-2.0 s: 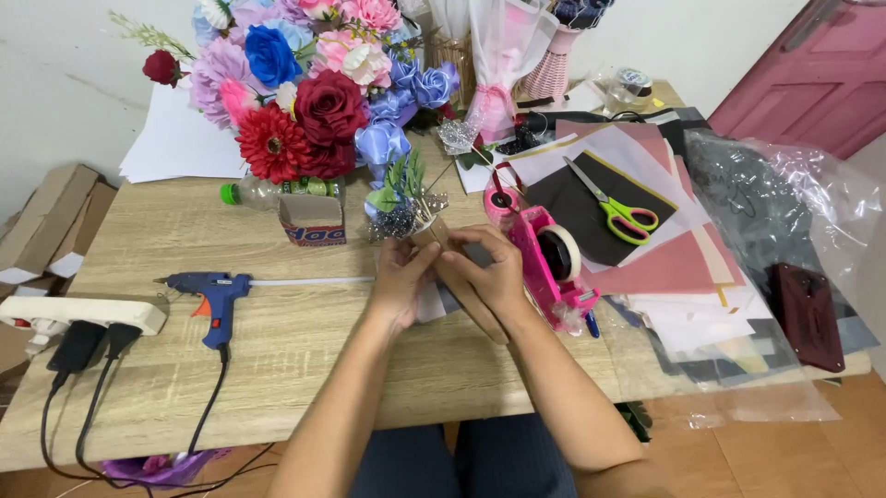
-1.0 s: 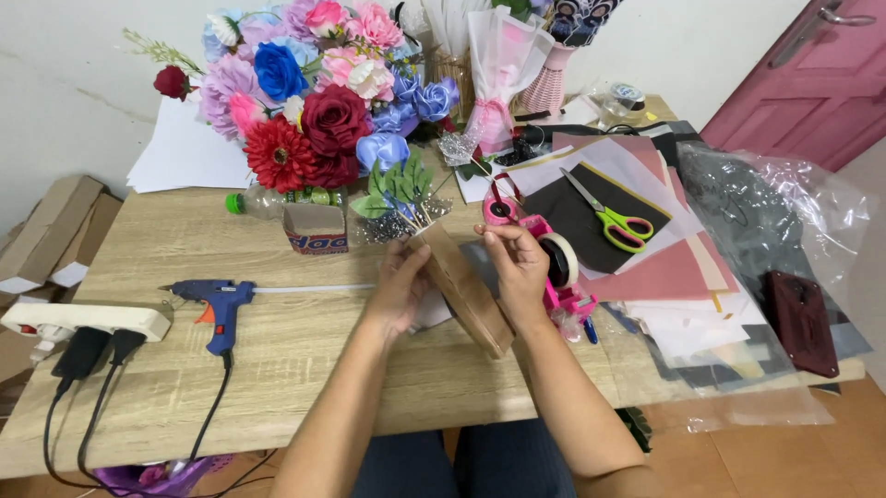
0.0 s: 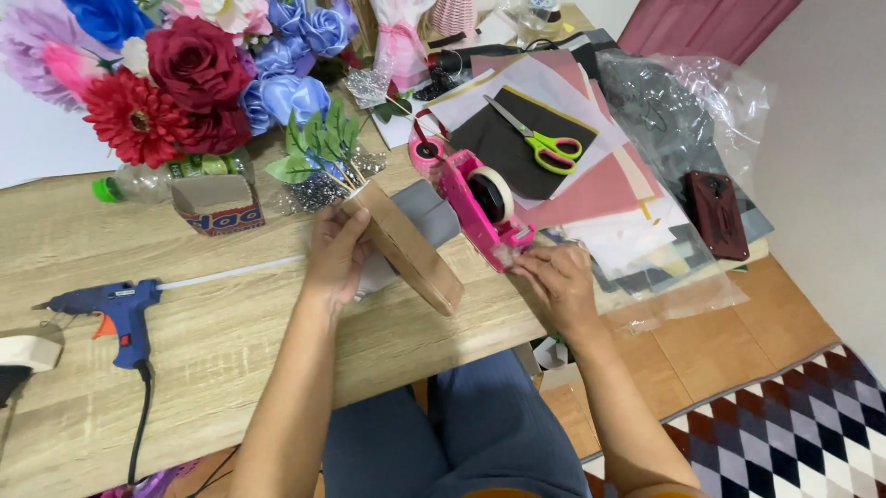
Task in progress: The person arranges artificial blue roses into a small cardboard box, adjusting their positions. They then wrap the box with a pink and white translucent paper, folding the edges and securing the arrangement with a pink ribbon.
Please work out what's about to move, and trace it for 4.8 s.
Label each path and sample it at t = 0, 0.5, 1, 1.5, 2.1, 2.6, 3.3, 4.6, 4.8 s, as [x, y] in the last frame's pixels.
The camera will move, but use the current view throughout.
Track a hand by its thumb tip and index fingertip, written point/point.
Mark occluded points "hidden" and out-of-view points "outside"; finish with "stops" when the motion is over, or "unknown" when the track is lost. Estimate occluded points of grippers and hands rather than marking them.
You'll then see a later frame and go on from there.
narrow brown cardboard box: [406, 249] [408, 254] [431, 259] [488, 254] [410, 241] [431, 260] stops
gray wrapping paper sheet: [422, 219] [422, 219] [422, 219] [398, 250] [356, 345] [411, 375] [475, 347] [463, 287] [511, 163]
left hand: [365, 211]/[348, 204] [362, 213]/[362, 195] [365, 213]/[377, 190] [360, 265]/[361, 201] [255, 374]/[264, 334] [323, 357]/[295, 319] [442, 337]/[444, 319] [402, 283]/[412, 270] [456, 144]/[464, 144]
right hand: [516, 265]/[514, 258] [503, 256]/[495, 239] [430, 271]/[431, 222] [486, 267]/[496, 214] [415, 274]/[405, 223] [445, 361]/[424, 337] [511, 344]/[510, 326] [582, 370]/[556, 328] [611, 184]/[613, 165]

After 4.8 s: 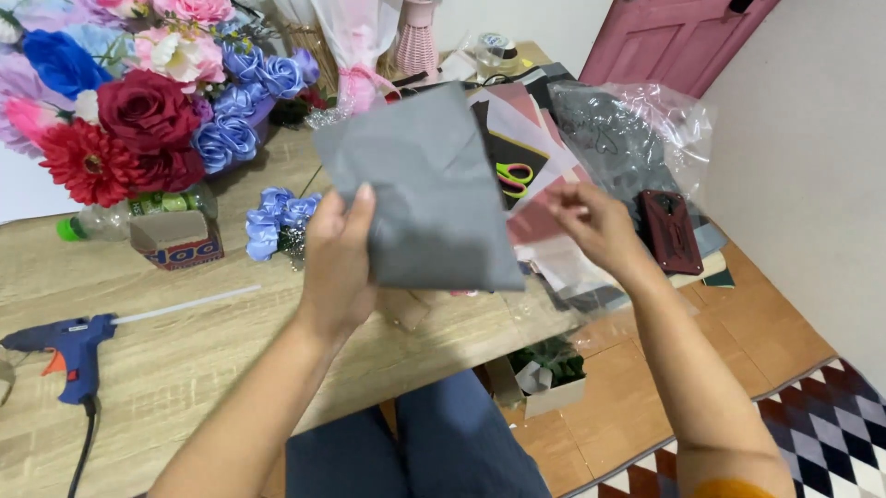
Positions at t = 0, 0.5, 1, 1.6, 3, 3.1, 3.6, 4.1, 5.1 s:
narrow brown cardboard box: [395, 297] [395, 297] [395, 297] [395, 297] [395, 297] [395, 297] [360, 286] [333, 290] [305, 291]
gray wrapping paper sheet: [422, 194] [507, 126] [509, 156] [492, 172] [451, 171] stops
green-handled scissors: [509, 176] [509, 176] [499, 182] [561, 141] [493, 175] stops
light blue satin rose: hidden hidden hidden hidden hidden hidden hidden [285, 133] [297, 110]
left hand: [367, 178]/[379, 178] [471, 115]/[447, 124] [434, 153]/[423, 155] [431, 165]/[416, 147] [295, 218]/[295, 218] [295, 238]/[298, 244] [306, 249]/[311, 276] [308, 243]/[320, 228] [303, 252]/[307, 221]
right hand: [544, 210]/[546, 191] [464, 212]/[455, 195] [490, 191]/[497, 181] [558, 161]/[561, 126] [477, 250]/[465, 231] [426, 294]/[415, 279] [346, 306]/[342, 255] [345, 313]/[345, 274] [323, 222]/[327, 214]

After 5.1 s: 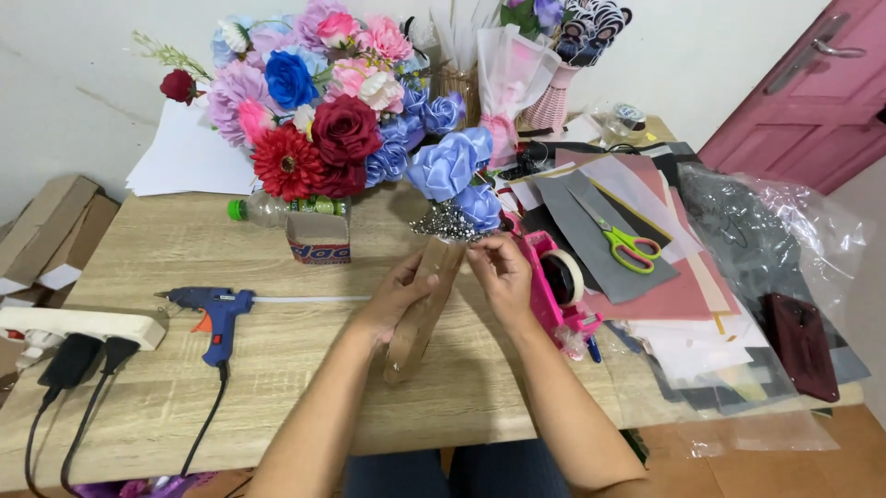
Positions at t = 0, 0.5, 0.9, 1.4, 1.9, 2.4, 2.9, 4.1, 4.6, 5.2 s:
narrow brown cardboard box: [422, 310] [440, 317] [446, 317] [449, 316] [457, 294] [449, 287] [429, 277] [414, 288] [424, 293] [432, 298]
light blue satin rose: [478, 208] [500, 198] [519, 199] [526, 200] [521, 182] [471, 168] [431, 169] [430, 179] [443, 186] [460, 191]
light blue satin rose: [471, 147] [488, 159] [492, 163] [498, 165] [491, 140] [456, 134] [412, 119] [415, 124] [424, 130] [437, 135]
black sparkly netting pick: hidden hidden [496, 242] [508, 240] [511, 225] [491, 201] [550, 169] hidden hidden hidden
left hand: [444, 276]/[444, 246] [464, 303]/[450, 248] [471, 309]/[452, 246] [471, 307]/[456, 247] [483, 288]/[467, 224] [464, 262]/[457, 218] [435, 245]/[429, 205] [408, 220]/[442, 236] [425, 235]/[440, 237] [441, 250]/[452, 236]
right hand: [462, 251]/[468, 245] [474, 252]/[482, 242] [478, 253]/[481, 240] [482, 242]/[491, 238] [489, 236]/[499, 232] [468, 215]/[477, 223] [523, 179]/[529, 190] [471, 213]/[470, 208] [450, 225]/[456, 218] [445, 211]/[452, 219]

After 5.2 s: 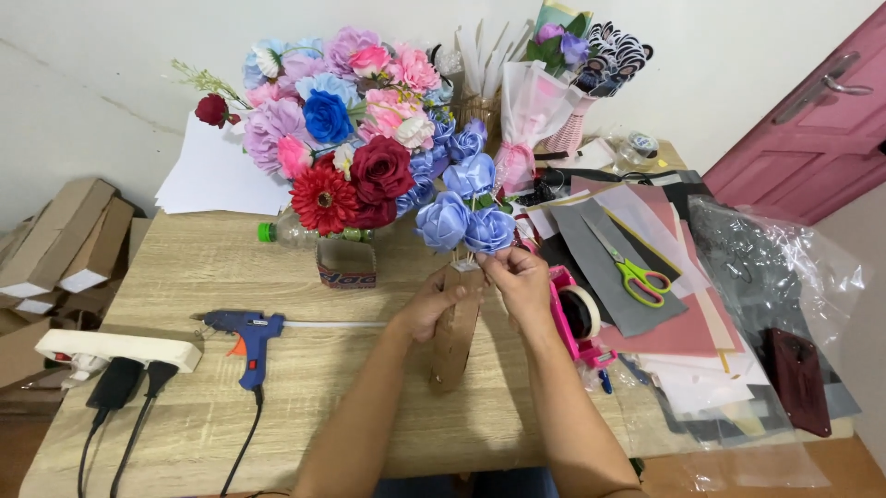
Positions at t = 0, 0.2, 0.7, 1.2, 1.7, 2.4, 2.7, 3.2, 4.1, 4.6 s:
narrow brown cardboard box: [455, 328] [457, 327] [445, 319] [437, 313] [435, 314] [432, 311] [433, 311] [433, 314] [392, 307] [392, 305]
light blue satin rose: [489, 230] [495, 221] [477, 197] [468, 180] [469, 171] [475, 154] [494, 134] [519, 115] [641, 35] [526, 91]
light blue satin rose: [469, 176] [474, 177] [447, 161] [430, 157] [422, 156] [416, 153] [421, 156] [426, 158] [352, 152] [354, 153]
green leaf sprig with sparkly netting: hidden hidden hidden hidden [448, 209] [446, 195] [451, 196] [458, 197] [407, 188] [407, 187]
left hand: [470, 287]/[478, 270] [468, 289]/[478, 272] [458, 279]/[468, 264] [444, 271]/[458, 267] [438, 270]/[454, 266] [433, 272]/[452, 262] [437, 275]/[451, 264] [438, 278]/[452, 260] [372, 271]/[408, 255] [369, 275]/[409, 258]
right hand: [478, 255]/[484, 263] [487, 245]/[492, 251] [478, 225]/[482, 228] [472, 205]/[474, 207] [472, 196]/[474, 201] [479, 187]/[482, 189] [490, 167]/[496, 175] [513, 153]/[517, 159] [607, 81]/[610, 95] [511, 113]/[513, 119]

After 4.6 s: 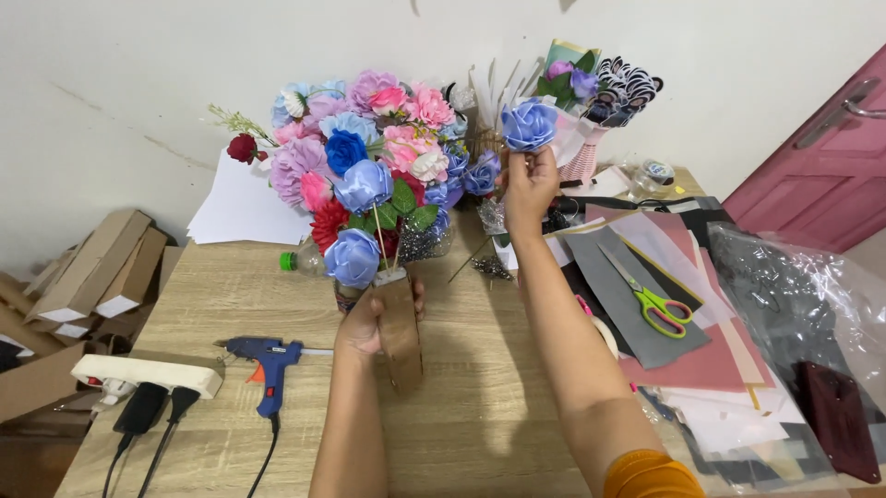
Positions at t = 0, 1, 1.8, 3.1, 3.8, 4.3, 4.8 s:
narrow brown cardboard box: [400, 332] [403, 334] [406, 336] [429, 347] [420, 340] [423, 335] [429, 338]
light blue satin rose: [529, 125] [481, 170] [474, 217] hidden [474, 239] stops
light blue satin rose: [365, 185] [374, 186] [402, 188] [447, 201] [427, 195] [412, 188] [425, 194]
green leaf sprig with sparkly netting: [415, 217] [426, 216] [429, 238] [471, 252] [541, 192] [520, 190] [506, 252]
left hand: [377, 302]/[418, 285] [385, 303]/[421, 284] [409, 293]/[426, 290] [431, 313]/[444, 283] [413, 304]/[438, 273] [397, 301]/[445, 277] [412, 307]/[450, 278]
right hand: [516, 145]/[518, 151] [474, 190]/[478, 189] [471, 220]/[486, 210] [443, 270]/[447, 283] [547, 218]/[549, 221] [529, 218]/[519, 225] [495, 285]/[503, 260]

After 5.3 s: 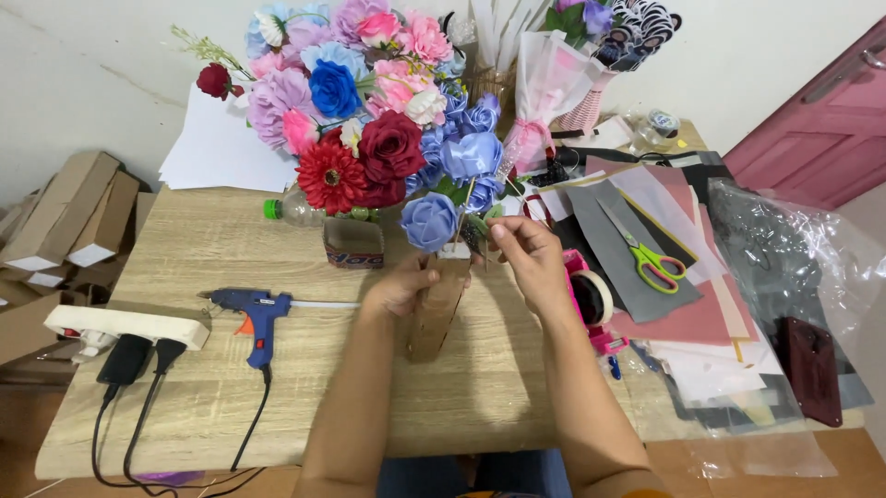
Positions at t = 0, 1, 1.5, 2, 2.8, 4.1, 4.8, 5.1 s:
narrow brown cardboard box: [438, 304] [453, 326] [454, 334] stops
light blue satin rose: [482, 192] [482, 192] [482, 192] [482, 192] [482, 192] [482, 192] [503, 110] [464, 149]
light blue satin rose: [472, 156] [561, 138] [665, 71] [614, 198] [471, 203] [422, 179] [417, 170] [420, 177]
large multicolored flower arrangement: [370, 118] [370, 118] [370, 118] [370, 118] [355, 99] stops
left hand: [441, 274]/[465, 247] [464, 284]/[481, 250] [479, 282]/[490, 275] [441, 243]/[439, 242] [396, 179]/[412, 160] [404, 175]/[425, 167] [398, 178]/[414, 165] [401, 178]/[414, 165]
right hand: [495, 228]/[489, 223] [537, 169]/[543, 176] [633, 106]/[634, 119] [567, 208]/[577, 202] [462, 208]/[461, 202] [476, 185]/[443, 178] [457, 136]/[454, 139] [435, 134]/[433, 134]

